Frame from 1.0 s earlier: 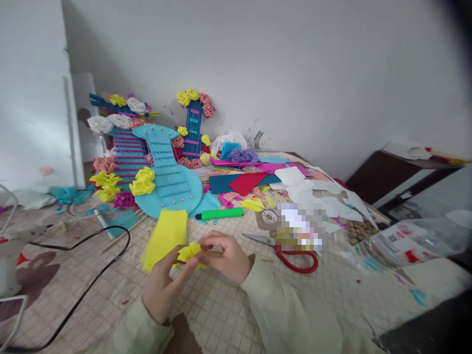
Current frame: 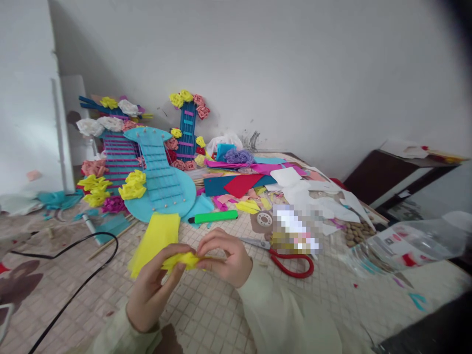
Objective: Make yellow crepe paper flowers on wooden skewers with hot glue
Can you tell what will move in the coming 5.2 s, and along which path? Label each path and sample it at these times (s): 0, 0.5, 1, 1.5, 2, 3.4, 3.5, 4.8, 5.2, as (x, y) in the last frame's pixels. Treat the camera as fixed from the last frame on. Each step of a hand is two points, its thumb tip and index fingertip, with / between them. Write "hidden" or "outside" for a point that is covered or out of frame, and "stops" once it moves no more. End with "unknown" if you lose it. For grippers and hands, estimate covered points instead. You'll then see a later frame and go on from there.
yellow crepe paper flower on wooden skewer: (183, 261) (182, 275) (182, 275) (186, 272) (192, 270) (183, 267) (182, 266) (181, 272) (180, 273)
left hand: (181, 264)/(190, 252) (181, 280)/(188, 271) (181, 279)/(188, 270) (185, 271)/(188, 264) (186, 268)/(188, 265) (183, 268)/(182, 255) (183, 267)/(180, 255) (183, 264)/(183, 269) (182, 262)/(181, 259)
right hand: (194, 269)/(199, 261) (186, 281)/(190, 278) (183, 289)/(191, 279) (187, 280)/(198, 269) (190, 268)/(197, 260) (190, 271)/(188, 247) (190, 270)/(187, 249) (200, 258)/(202, 243) (211, 246)/(208, 250)

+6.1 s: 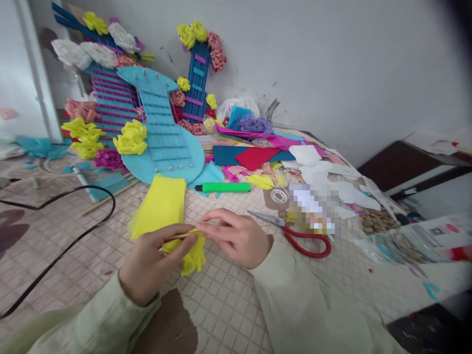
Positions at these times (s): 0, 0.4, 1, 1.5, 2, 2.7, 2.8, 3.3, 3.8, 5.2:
yellow crepe paper flower on wooden skewer: (191, 251) (191, 254) (194, 254) (196, 255) (194, 250) (194, 245) (193, 244) (193, 242) (190, 234) (186, 247)
left hand: (195, 233)/(198, 227) (201, 236)/(201, 234) (198, 244)/(200, 233) (201, 245)/(200, 222) (197, 242)/(196, 218) (198, 237)/(195, 220) (197, 238)/(195, 220) (194, 233)/(193, 217) (198, 240)/(193, 215) (190, 231)/(187, 238)
right hand: (215, 234)/(192, 231) (213, 233)/(197, 237) (203, 237)/(203, 223) (204, 234)/(201, 221) (204, 236)/(202, 222) (204, 235)/(202, 220) (203, 236)/(202, 221) (206, 232)/(202, 222) (208, 231)/(204, 217) (199, 243)/(194, 242)

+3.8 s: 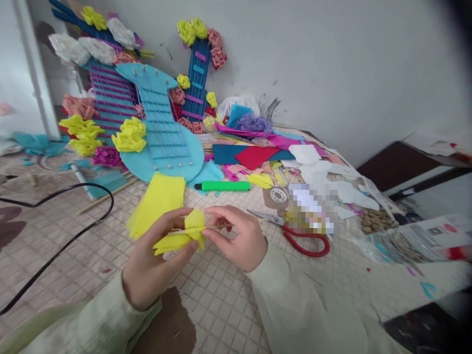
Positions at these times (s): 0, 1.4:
yellow crepe paper flower on wooden skewer: (189, 232) (185, 246)
left hand: (196, 239)/(192, 213) (189, 229)/(186, 237)
right hand: (207, 230)/(203, 215) (198, 241)/(193, 240)

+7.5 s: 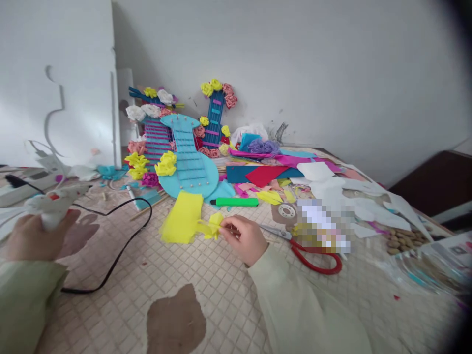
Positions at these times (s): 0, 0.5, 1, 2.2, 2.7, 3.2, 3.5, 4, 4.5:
yellow crepe paper flower on wooden skewer: (212, 227) (212, 227) (209, 230) (204, 234) (209, 231) (211, 227) (202, 239) (200, 243) (200, 242)
right hand: (222, 229)/(221, 231) (223, 229)/(221, 231) (221, 231)/(220, 231) (216, 239)/(216, 238) (220, 233)/(219, 233) (223, 231)/(222, 231) (215, 241)/(214, 241) stops

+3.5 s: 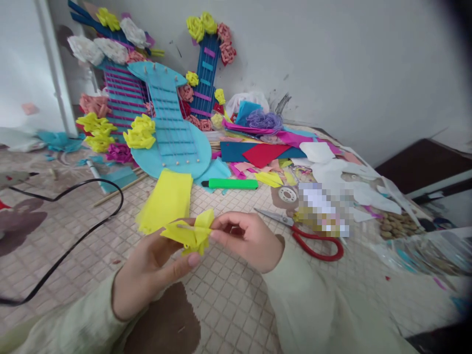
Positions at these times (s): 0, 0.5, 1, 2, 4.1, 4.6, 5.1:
yellow crepe paper flower on wooden skewer: (193, 234) (190, 239) (190, 238) (189, 238) (179, 240) (180, 241) (174, 248)
left hand: (200, 251)/(200, 226) (196, 249)/(195, 231) (186, 238)/(191, 232) (185, 240)/(186, 229) (190, 242)/(181, 240) (190, 243)/(183, 240) (190, 250)/(185, 248)

